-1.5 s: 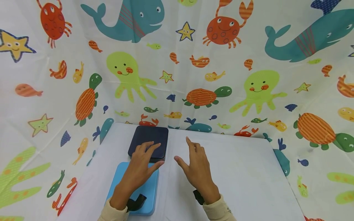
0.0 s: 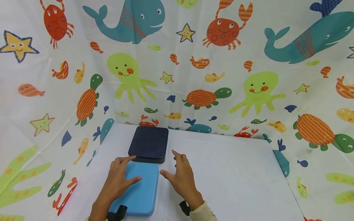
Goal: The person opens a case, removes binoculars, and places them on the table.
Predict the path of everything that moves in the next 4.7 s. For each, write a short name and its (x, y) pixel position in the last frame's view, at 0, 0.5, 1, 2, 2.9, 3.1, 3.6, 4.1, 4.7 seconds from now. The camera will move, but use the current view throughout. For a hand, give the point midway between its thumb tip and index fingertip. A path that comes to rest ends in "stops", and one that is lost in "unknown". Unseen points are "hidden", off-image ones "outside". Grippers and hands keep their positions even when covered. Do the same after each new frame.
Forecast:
light blue square case lid: (133, 187) (133, 187) (133, 187) (133, 188) (133, 188) (133, 187) (139, 183) (151, 181) (167, 181)
left hand: (134, 168) (129, 171) (124, 174) (118, 179) (117, 180) (117, 179) (123, 176) (133, 173) (150, 172)
right hand: (163, 162) (158, 167) (154, 173) (150, 180) (149, 180) (150, 179) (157, 175) (167, 174) (183, 175)

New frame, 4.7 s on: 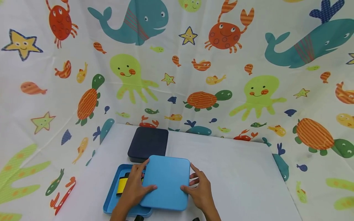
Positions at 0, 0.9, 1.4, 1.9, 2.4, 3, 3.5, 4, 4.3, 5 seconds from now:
light blue square case lid: (166, 182) (184, 186) (190, 189) (191, 191) (190, 192) stops
left hand: (150, 173) (168, 177) (175, 180) (176, 183) (176, 184) (175, 185) (175, 186) (175, 185) (176, 184) (171, 175)
right hand: (182, 176) (200, 181) (206, 184) (207, 187) (206, 189) (205, 191) (205, 192) (205, 192) (205, 189) (193, 177)

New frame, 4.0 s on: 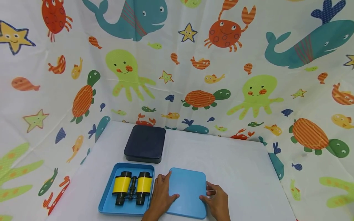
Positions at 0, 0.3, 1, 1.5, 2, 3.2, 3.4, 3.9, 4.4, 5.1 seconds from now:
left hand: (172, 184) (173, 183) (168, 174) (160, 173) (151, 174) (129, 177) (126, 178) (122, 181) (120, 183) (120, 185)
right hand: (202, 191) (202, 188) (191, 177) (180, 175) (170, 175) (150, 177) (147, 178) (142, 181) (139, 183) (138, 184)

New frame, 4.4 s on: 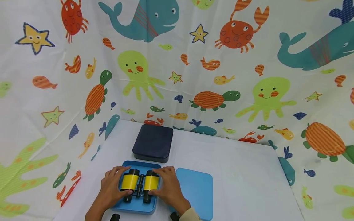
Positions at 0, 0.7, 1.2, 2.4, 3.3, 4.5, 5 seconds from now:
yellow and black binoculars: (141, 185) (140, 184) (140, 185) (138, 182) (148, 178) (168, 178) (176, 178)
left hand: (128, 181) (128, 182) (126, 184) (121, 181) (130, 176) (151, 174) (161, 173)
right hand: (146, 181) (145, 182) (145, 184) (145, 180) (155, 176) (175, 177) (184, 177)

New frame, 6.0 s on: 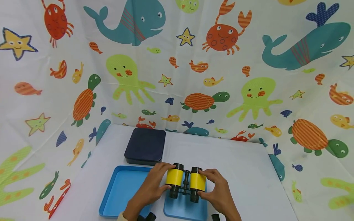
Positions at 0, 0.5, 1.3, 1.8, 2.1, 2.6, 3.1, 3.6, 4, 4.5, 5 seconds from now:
yellow and black binoculars: (186, 182) (194, 183) (206, 185) (213, 188) (218, 189) (223, 192) (228, 193) (232, 194) (235, 196) (237, 198) (240, 198)
left hand: (171, 177) (179, 179) (191, 181) (200, 183) (204, 184) (209, 186) (215, 188) (219, 189) (221, 190) (225, 192) (227, 193)
right hand: (194, 181) (203, 184) (215, 187) (223, 190) (227, 192) (232, 194) (237, 196) (242, 197) (244, 199) (248, 201) (250, 203)

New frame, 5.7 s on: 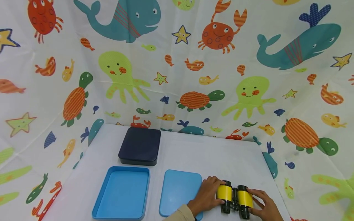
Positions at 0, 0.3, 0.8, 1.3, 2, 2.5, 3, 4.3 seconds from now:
left hand: (223, 193) (223, 193) (224, 194) (221, 187) (213, 180) (205, 176) (194, 173) (178, 165)
right hand: (245, 201) (244, 201) (244, 200) (240, 190) (234, 184) (225, 178) (217, 174) (200, 165)

